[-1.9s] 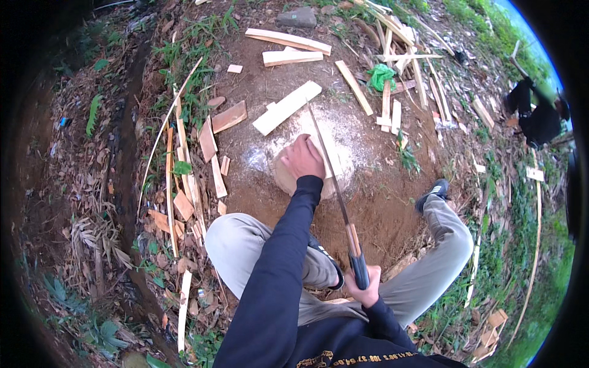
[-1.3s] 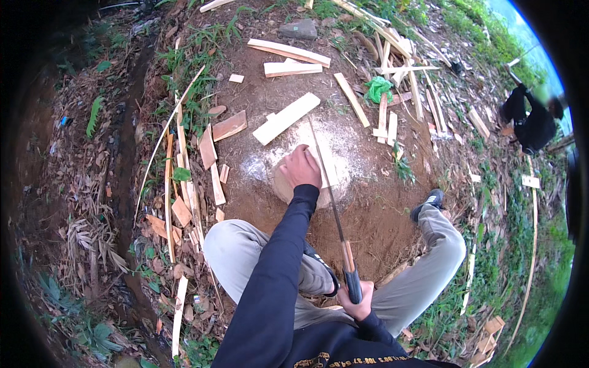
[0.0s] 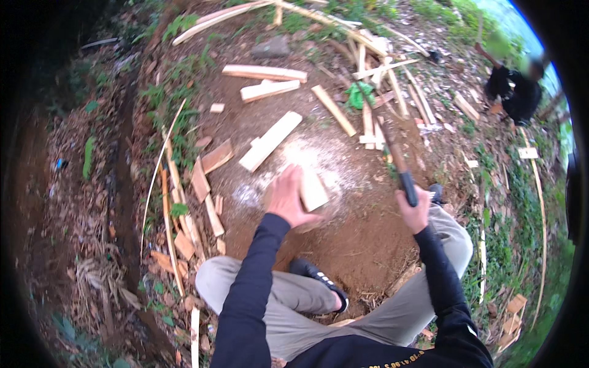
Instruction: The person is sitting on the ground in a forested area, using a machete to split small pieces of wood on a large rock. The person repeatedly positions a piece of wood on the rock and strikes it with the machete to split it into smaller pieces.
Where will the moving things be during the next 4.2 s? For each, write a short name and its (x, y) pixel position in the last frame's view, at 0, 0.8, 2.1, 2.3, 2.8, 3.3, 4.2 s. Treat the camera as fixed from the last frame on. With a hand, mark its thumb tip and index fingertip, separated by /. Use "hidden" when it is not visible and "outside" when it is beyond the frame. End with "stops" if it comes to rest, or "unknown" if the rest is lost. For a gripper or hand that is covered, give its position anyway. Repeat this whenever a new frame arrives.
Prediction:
hand saw with wood and black handle: (391, 143) (400, 148) (396, 151) (392, 150) (389, 152) (388, 156) (386, 163)
short pale wood block: (312, 190) (289, 172) (291, 186) (287, 183) (283, 183) (299, 172) (307, 178)
left hand: (316, 214)/(295, 165) (293, 176)/(257, 158) (294, 207)/(275, 154) (289, 207)/(286, 157) (277, 180)/(266, 155) (285, 169)/(270, 143) (291, 173)/(287, 151)

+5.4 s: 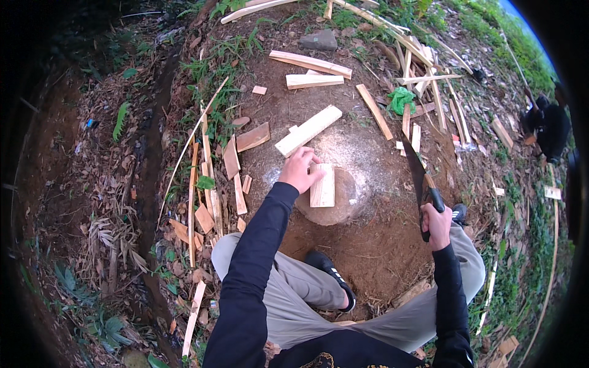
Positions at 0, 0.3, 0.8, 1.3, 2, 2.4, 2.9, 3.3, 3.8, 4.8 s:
hand saw with wood and black handle: (422, 181) (425, 183) (420, 181) (380, 204) (354, 219) (355, 219) (353, 217) (352, 215) (354, 217) (355, 224)
short pale wood block: (322, 185) (325, 184) (329, 184) (340, 182) stops
left hand: (323, 174)/(317, 157) (321, 172)/(318, 160) (327, 207)/(321, 158) (335, 209)/(318, 158) (340, 205)/(327, 159) (338, 205)/(327, 160) (337, 204)/(327, 160) (338, 205)/(327, 161) (337, 204)/(328, 161) (320, 165)/(308, 151)
right hand: (425, 206)/(428, 210) (425, 207)/(428, 211) (422, 207)/(425, 214) (376, 262)/(380, 269) (352, 277)/(357, 284) (354, 278)/(358, 283) (354, 276)/(358, 281) (354, 275)/(359, 283) (354, 276)/(358, 282) (356, 287)/(359, 288)

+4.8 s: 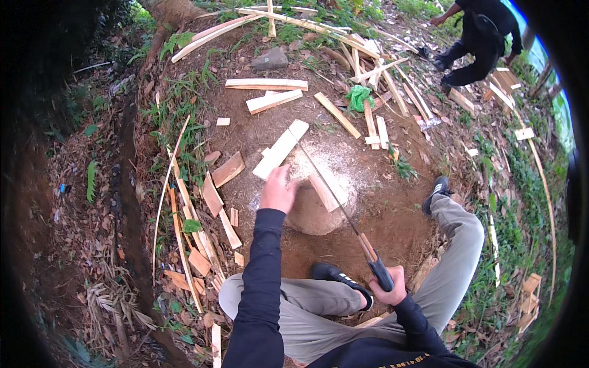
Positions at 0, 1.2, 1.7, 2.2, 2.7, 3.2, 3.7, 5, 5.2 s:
hand saw with wood and black handle: (352, 224) (356, 230) (359, 237) (347, 213) (360, 241) (358, 235) (340, 211) (355, 245) (343, 217)
left hand: (302, 179)/(287, 169) (311, 177)/(311, 176) stops
right hand: (371, 282)/(375, 282) (373, 287)/(376, 287) (371, 287)/(377, 289) (365, 275)/(371, 277) (371, 294)/(376, 295) (370, 286)/(376, 288) (360, 274)/(365, 275) (368, 299)/(376, 300) (360, 284)/(369, 285)

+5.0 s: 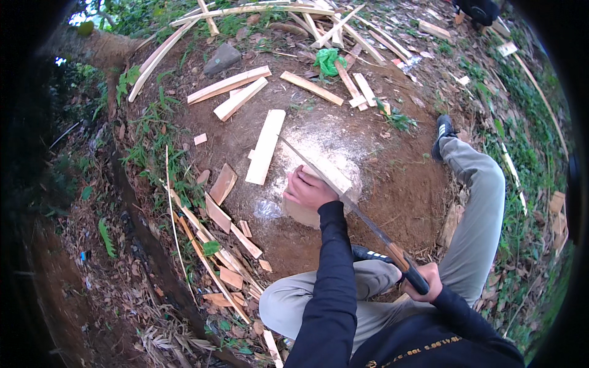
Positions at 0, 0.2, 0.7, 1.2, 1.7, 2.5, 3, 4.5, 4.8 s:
hand saw with wood and black handle: (373, 226) (351, 201) (368, 217) (384, 226) (361, 198) (370, 200) (363, 193) (365, 199) (390, 228)
right hand: (400, 279)/(408, 279) (388, 266)/(397, 265) (399, 276)/(406, 277) (405, 279)/(415, 281) (394, 256)/(403, 258) (404, 259)/(411, 260) (401, 251)/(412, 254) (401, 255)/(413, 258) (415, 284)/(424, 284)

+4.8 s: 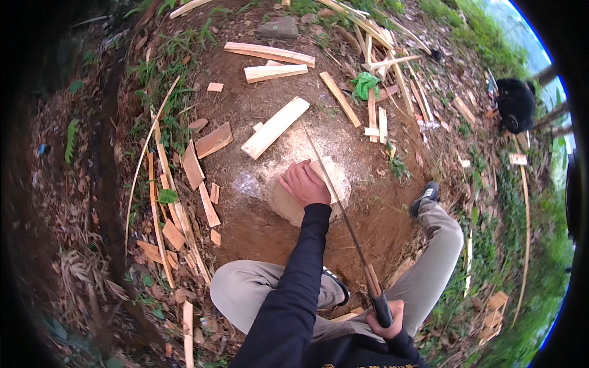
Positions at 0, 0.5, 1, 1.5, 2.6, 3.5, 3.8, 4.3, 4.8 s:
hand saw with wood and black handle: (360, 251) (346, 228) (337, 206) (372, 222) (352, 245) (341, 215) (343, 227) (346, 227) (351, 239)
right hand: (365, 308)/(373, 312) (357, 289)/(365, 294) (350, 273)/(357, 278) (377, 304)/(386, 308) (357, 302)/(362, 304) (346, 280)/(353, 284) (350, 284)/(357, 287) (352, 284)/(359, 290) (351, 291)/(359, 296)

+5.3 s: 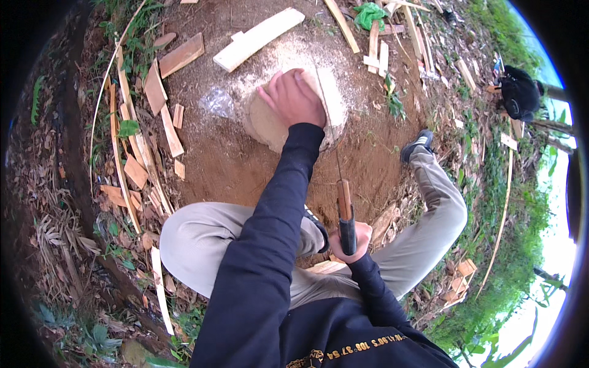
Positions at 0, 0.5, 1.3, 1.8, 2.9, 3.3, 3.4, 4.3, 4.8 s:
hand saw with wood and black handle: (339, 168) (343, 170) (343, 167) (338, 139) (347, 133) (347, 123) (349, 138) (369, 153) (349, 117)
left hand: (302, 76)/(303, 73) (299, 76)/(301, 73) (300, 76)/(302, 74) (297, 77)/(299, 74) (292, 76)/(290, 74) (295, 75)/(292, 77) (295, 75)/(291, 76) (302, 78)/(300, 78) (305, 79)/(304, 77)
right hand: (336, 235)/(341, 239) (339, 235)/(346, 241) (341, 233)/(350, 239) (335, 225)/(344, 231) (351, 228)/(362, 230) (354, 226)/(365, 229) (357, 239)/(369, 242) (377, 252)/(392, 259) (366, 214)/(379, 223)

